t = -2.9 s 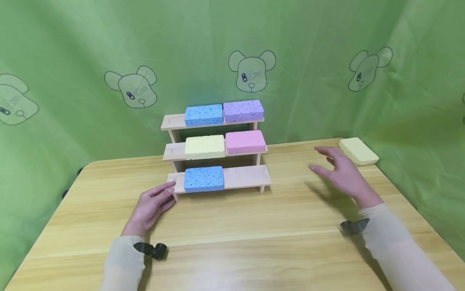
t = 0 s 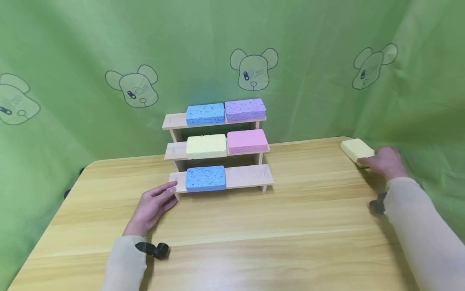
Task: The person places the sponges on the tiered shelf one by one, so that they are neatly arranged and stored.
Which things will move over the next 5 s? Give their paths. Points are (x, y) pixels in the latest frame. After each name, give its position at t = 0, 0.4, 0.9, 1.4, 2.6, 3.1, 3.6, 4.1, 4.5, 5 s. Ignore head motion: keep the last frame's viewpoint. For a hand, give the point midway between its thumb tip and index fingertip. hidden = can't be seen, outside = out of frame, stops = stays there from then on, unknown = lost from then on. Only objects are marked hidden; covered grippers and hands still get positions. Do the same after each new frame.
pale yellow sponge: (358, 152) (355, 153) (346, 154) (334, 156) (314, 164) (311, 165) (307, 166) (301, 168) (292, 170) (283, 172)
right hand: (375, 162) (374, 155) (365, 154) (353, 157) (337, 163) (333, 165) (330, 165) (324, 166) (314, 169) (305, 169)

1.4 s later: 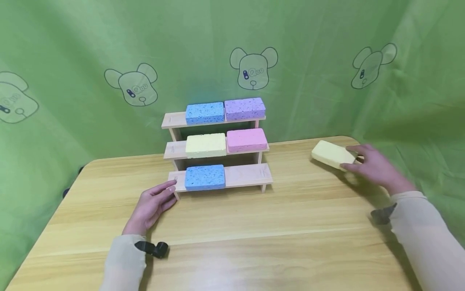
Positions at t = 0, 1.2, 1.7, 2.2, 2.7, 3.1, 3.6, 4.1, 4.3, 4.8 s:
pale yellow sponge: (333, 155) (314, 163) (311, 164) (307, 165) (301, 167) (291, 169) (283, 171) (275, 170) (270, 171) (259, 173)
right hand: (352, 156) (336, 162) (332, 164) (330, 164) (323, 165) (313, 168) (305, 169) (297, 169) (294, 169) (281, 171)

